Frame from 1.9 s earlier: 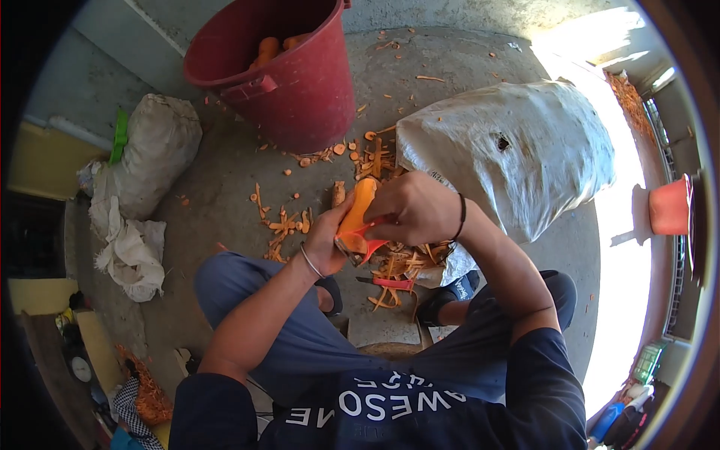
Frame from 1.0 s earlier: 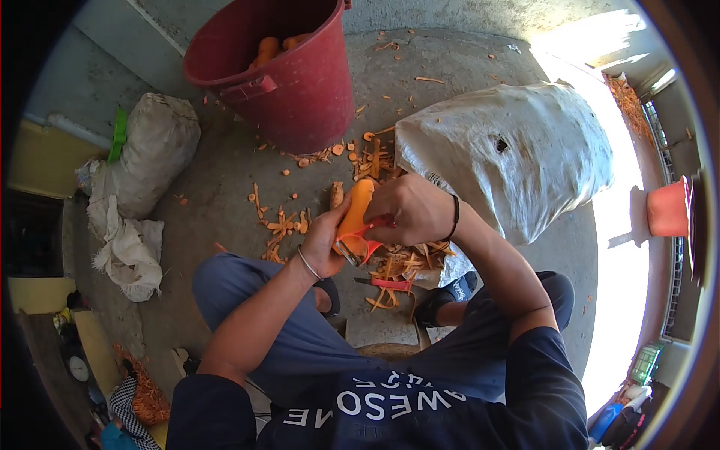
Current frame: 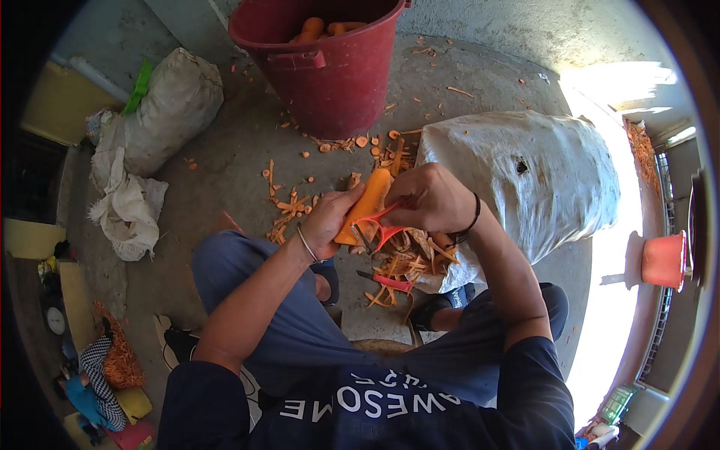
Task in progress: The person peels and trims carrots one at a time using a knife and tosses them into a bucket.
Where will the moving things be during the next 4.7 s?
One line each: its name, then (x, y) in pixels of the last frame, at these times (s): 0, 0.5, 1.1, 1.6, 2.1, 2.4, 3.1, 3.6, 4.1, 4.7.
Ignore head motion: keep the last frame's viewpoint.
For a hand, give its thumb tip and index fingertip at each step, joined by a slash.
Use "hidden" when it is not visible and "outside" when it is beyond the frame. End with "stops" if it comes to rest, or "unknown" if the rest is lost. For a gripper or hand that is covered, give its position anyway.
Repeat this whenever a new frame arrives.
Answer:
large orange carrot: (366, 207) (364, 209) (361, 208) (373, 223) (368, 203) (378, 230) (371, 220) (367, 211) (374, 227) (372, 220)
red vegetable peeler: (380, 225) (409, 193) (417, 182) (437, 161) (386, 220) (444, 165) (395, 220) (418, 191) (415, 198) (395, 222)
left hand: (359, 183)/(383, 197) (357, 189)/(383, 204) (353, 188)/(375, 203) (363, 196)/(384, 208) (355, 182)/(382, 193) (364, 196)/(389, 215) (363, 191)/(385, 205) (355, 188)/(382, 201) (363, 201)/(384, 217) (361, 193)/(387, 208)
right hand: (390, 222)/(394, 208) (414, 193)/(418, 183) (423, 179)/(429, 170) (441, 163)/(450, 156) (386, 219)/(399, 202) (438, 158)/(453, 155) (392, 219)/(407, 201) (415, 189)/(429, 179) (412, 198)/(428, 185) (394, 221)/(412, 200)

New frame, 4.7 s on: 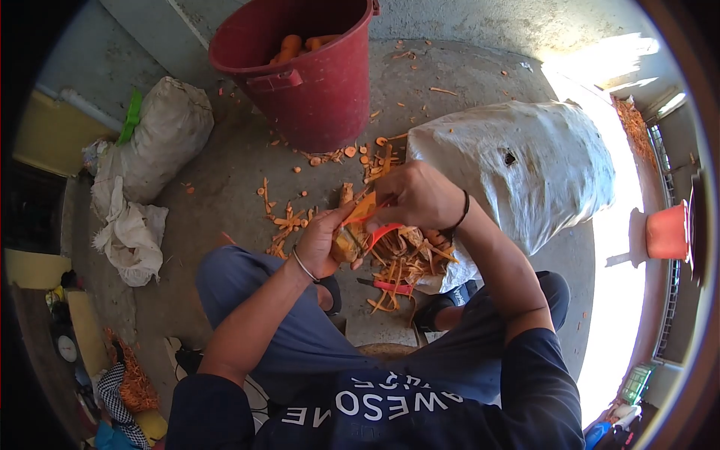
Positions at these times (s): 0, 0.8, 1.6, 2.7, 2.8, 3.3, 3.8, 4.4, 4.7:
large orange carrot: (356, 226) (357, 222) (357, 224) (363, 237) (363, 241) (359, 224) (366, 243) (342, 212) (337, 202)
red vegetable peeler: (376, 226) (374, 231) (372, 235) (385, 221) (395, 209) (383, 228) (412, 194) (398, 169) (401, 258)
left hand: (342, 202)/(370, 214) (344, 199)/(371, 208) (346, 195)/(373, 202) (350, 205)/(375, 221) (353, 207)/(377, 225) (347, 200)/(373, 213) (357, 210)/(378, 228) (320, 191)/(351, 188) (316, 186)/(343, 179)
right hand: (374, 225)/(391, 204) (371, 235)/(384, 211) (371, 236)/(387, 212) (384, 221)/(400, 199) (392, 208)/(408, 190) (382, 226)/(400, 204) (407, 191)/(421, 175) (396, 160)/(402, 169) (399, 246)/(400, 240)

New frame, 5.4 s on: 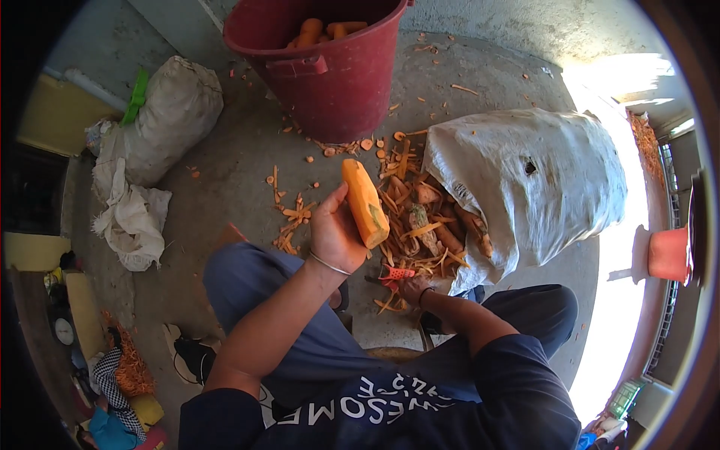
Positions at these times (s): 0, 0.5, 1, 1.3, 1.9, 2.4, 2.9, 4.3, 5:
large orange carrot: (366, 204) (382, 200) (394, 228) (410, 228) (419, 235) (415, 243) (419, 248) (400, 245) (406, 260)
red-handled knife: (386, 281) (433, 303) (465, 178) (431, 245) (453, 221) (449, 242) (461, 233) (476, 211) (473, 200)
left hand: (340, 183)/(362, 177) (358, 173)/(390, 177) (401, 247)/(406, 206) (416, 270)/(422, 205) (417, 281)/(434, 221) (419, 263)/(425, 224) (418, 275)/(429, 225) (379, 222)/(413, 223) (385, 228)/(423, 240)
right hand: (403, 291)/(405, 286) (427, 310)/(433, 305) (469, 216)/(470, 211) (446, 256)/(448, 231) (461, 237)/(465, 223) (460, 249)/(466, 231) (473, 240)/(476, 226) (480, 225)/(484, 217) (474, 213)/(482, 214)

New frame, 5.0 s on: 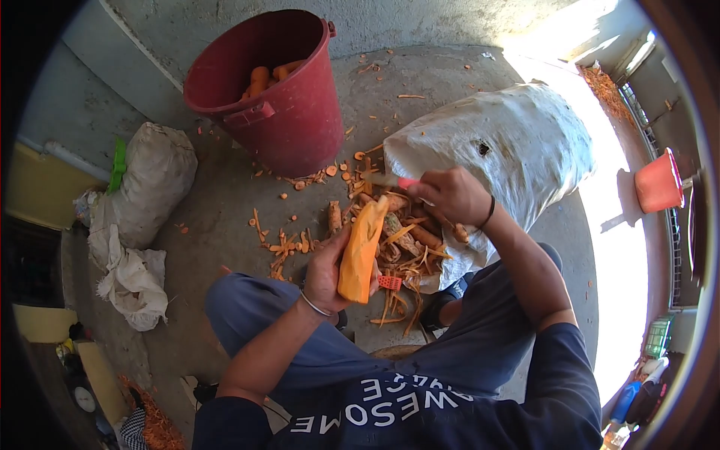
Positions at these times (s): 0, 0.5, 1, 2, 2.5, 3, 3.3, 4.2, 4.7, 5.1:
large orange carrot: (361, 250) (353, 245) (361, 258) (349, 236) (356, 198) (386, 209) (381, 215) (391, 223) (389, 228) (363, 224)
red-handled knife: (399, 182) (382, 223) (386, 236) (404, 183) (400, 208) (426, 164) (406, 194) (409, 189) (425, 169) (391, 200)
left hand: (336, 227)/(372, 230) (325, 224)/(361, 227) (335, 233)/(367, 237) (327, 217)/(356, 215) (328, 193)/(349, 179) (364, 218)/(381, 201) (377, 236)/(388, 207) (382, 244)/(393, 212) (383, 257)/(392, 212) (375, 222)/(375, 215)
right hand: (409, 196)/(423, 196) (397, 237)/(407, 224) (405, 248)/(420, 237) (411, 194)/(414, 192) (381, 235)/(378, 211) (410, 178)/(399, 164) (411, 197)/(413, 190) (416, 194)/(424, 192) (426, 172)/(434, 186) (400, 209)/(403, 196)

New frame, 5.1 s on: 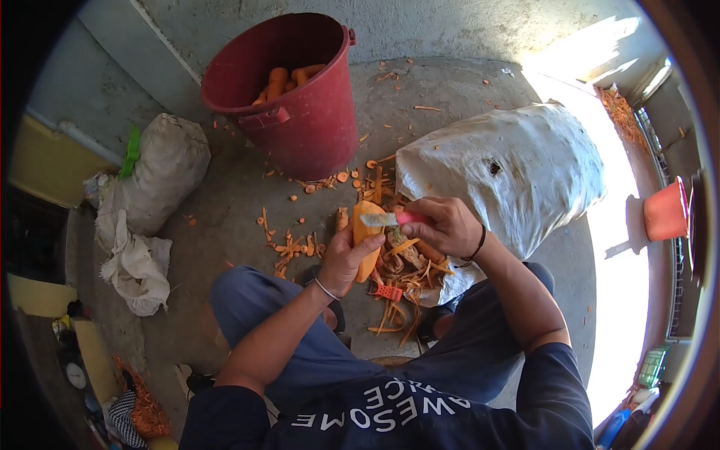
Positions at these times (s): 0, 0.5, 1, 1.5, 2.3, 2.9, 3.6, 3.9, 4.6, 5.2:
large orange carrot: (368, 238) (374, 233) (375, 230) (375, 240) (354, 236) (361, 238) (341, 237) (341, 227) (353, 224) (359, 231)
red-handled knife: (396, 218) (389, 234) (393, 230) (398, 226) (372, 238) (387, 229) (400, 192) (371, 219) (379, 225) (380, 216)
left hand: (379, 238)/(380, 231) (384, 244)/(386, 231) (389, 244)/(389, 235) (388, 255)/(384, 242) (363, 240)/(363, 223) (371, 251)/(372, 234) (310, 205)/(350, 214) (309, 201)/(343, 201) (329, 195)/(361, 191) (335, 197)/(366, 195)
right hand: (404, 228)/(409, 215) (400, 247)/(403, 221) (402, 244)/(407, 226) (405, 237)/(405, 225) (382, 250)/(395, 236) (396, 243)/(406, 229) (400, 187)/(401, 206) (383, 211)/(379, 222) (389, 234)/(384, 216) (392, 225)/(387, 208)

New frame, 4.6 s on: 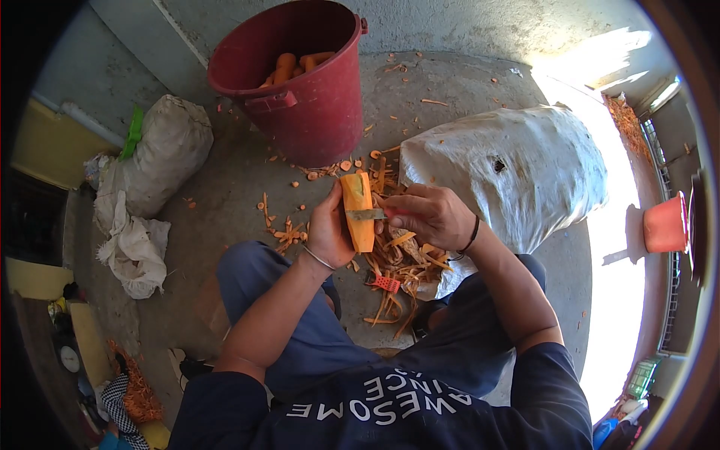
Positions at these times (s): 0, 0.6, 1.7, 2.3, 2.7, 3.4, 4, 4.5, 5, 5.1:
large orange carrot: (358, 211) (363, 219) (365, 224) (346, 186) (380, 200) (372, 195) (371, 201) stops
red-handled knife: (384, 214) (385, 204) (396, 189) (397, 200) (416, 160) (384, 197) (381, 190) (394, 177) (375, 201) (374, 198)
left hand: (335, 181)/(367, 179) (341, 183)/(372, 182) (349, 190)/(379, 193) (303, 179)/(334, 163) (366, 192)/(387, 193) (350, 182)/(379, 188) (350, 186)/(378, 193) (345, 187)/(373, 190) stops
right hand: (394, 223)/(389, 205) (397, 214)/(393, 197) (409, 193)/(408, 178) (372, 215)/(370, 196) (403, 164)/(393, 162) (388, 200)/(404, 206) (387, 194)/(402, 199) (398, 175)/(410, 191) (378, 201)/(394, 209) (379, 198)/(395, 203)

